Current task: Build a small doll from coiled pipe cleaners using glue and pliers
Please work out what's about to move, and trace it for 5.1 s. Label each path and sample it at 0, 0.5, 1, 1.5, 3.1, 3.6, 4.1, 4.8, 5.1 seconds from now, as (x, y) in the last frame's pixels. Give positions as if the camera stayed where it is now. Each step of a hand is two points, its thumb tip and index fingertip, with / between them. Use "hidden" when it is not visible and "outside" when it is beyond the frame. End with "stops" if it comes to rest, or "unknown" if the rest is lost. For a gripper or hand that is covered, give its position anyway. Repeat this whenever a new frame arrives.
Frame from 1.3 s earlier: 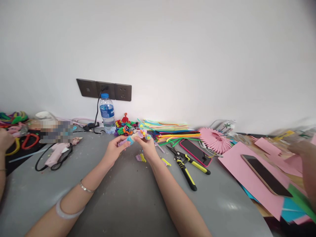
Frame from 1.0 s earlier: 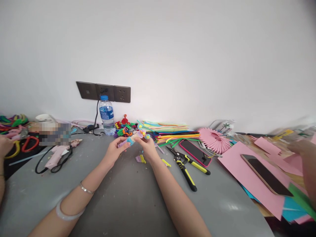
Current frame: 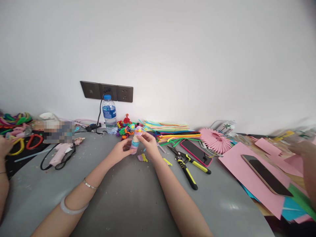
pastel pipe cleaner doll: (136, 140) (134, 140) (135, 140) (125, 132) (130, 136) (131, 137) (131, 135) (130, 133) (134, 137)
pink hot glue gun: (61, 151) (61, 151) (61, 151) (61, 151) (68, 146) (72, 129) (152, 137) (153, 153) (153, 154)
left hand: (136, 150)/(136, 142) (136, 148)/(136, 142) (135, 148)/(136, 141) (128, 138)/(128, 133) (131, 142)/(129, 137) (132, 142)/(132, 137) (133, 142)/(134, 137) (129, 139)/(133, 134) (131, 142)/(136, 137)
right hand: (137, 136)/(137, 136) (136, 138)/(136, 136) (137, 138)/(137, 135) (145, 131)/(141, 129) (48, 168)/(55, 158) (64, 148)/(69, 129) (136, 153)/(134, 146) (147, 161)/(140, 159) (147, 160)/(141, 166)

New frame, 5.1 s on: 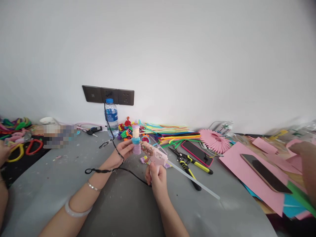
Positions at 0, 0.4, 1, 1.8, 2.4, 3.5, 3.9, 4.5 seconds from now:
right hand: (152, 161)/(145, 168) (151, 161)/(146, 171) (151, 162)/(144, 166) (150, 162)/(144, 167) (150, 163)/(146, 169) (149, 163)/(148, 175) (152, 162)/(151, 176) (151, 163)/(149, 173)

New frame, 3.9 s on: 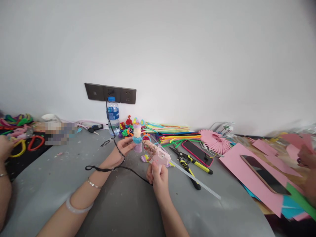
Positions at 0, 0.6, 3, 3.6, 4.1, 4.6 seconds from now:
pastel pipe cleaner doll: (137, 138) (135, 136) (139, 139) (137, 136) (134, 133) (132, 132)
pink hot glue gun: (159, 155) (157, 155) (84, 125) (81, 152) stops
purple and yellow pipe cleaner piece: (145, 158) (145, 158) (145, 158) (145, 158) (145, 157) (148, 141)
left hand: (136, 144)/(139, 138) (135, 143)/(138, 136) (139, 145)/(138, 140) (137, 142)/(137, 137) (134, 139)/(133, 135) (134, 139)/(133, 134)
right hand: (153, 161)/(151, 175) (152, 161)/(150, 172) (76, 140)/(89, 126) (81, 172)/(84, 160) (145, 156)/(150, 156) (145, 143)/(145, 145)

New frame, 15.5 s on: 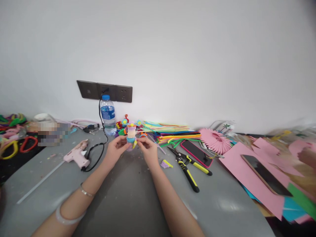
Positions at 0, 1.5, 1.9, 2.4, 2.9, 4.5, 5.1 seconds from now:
pastel pipe cleaner doll: (131, 137) (136, 134) (136, 134) (135, 135) (134, 134) (133, 127) (132, 133)
pink hot glue gun: (77, 155) (77, 155) (77, 155) (77, 155) (77, 155) (110, 124) (147, 147)
purple and yellow pipe cleaner piece: (134, 144) (139, 139) (139, 139) (137, 140) (136, 140) hidden hidden
left hand: (132, 144)/(130, 139) (133, 145)/(131, 137) (133, 146)/(131, 136) (132, 144)/(130, 137) (130, 142)/(128, 136) (125, 135)/(124, 133) (128, 142)/(124, 139)
right hand: (137, 142)/(135, 140) (138, 140)/(140, 137) (138, 140)/(141, 137) (137, 141)/(140, 138) (136, 141)/(139, 138) (108, 135)/(106, 135) (143, 153)/(140, 155)

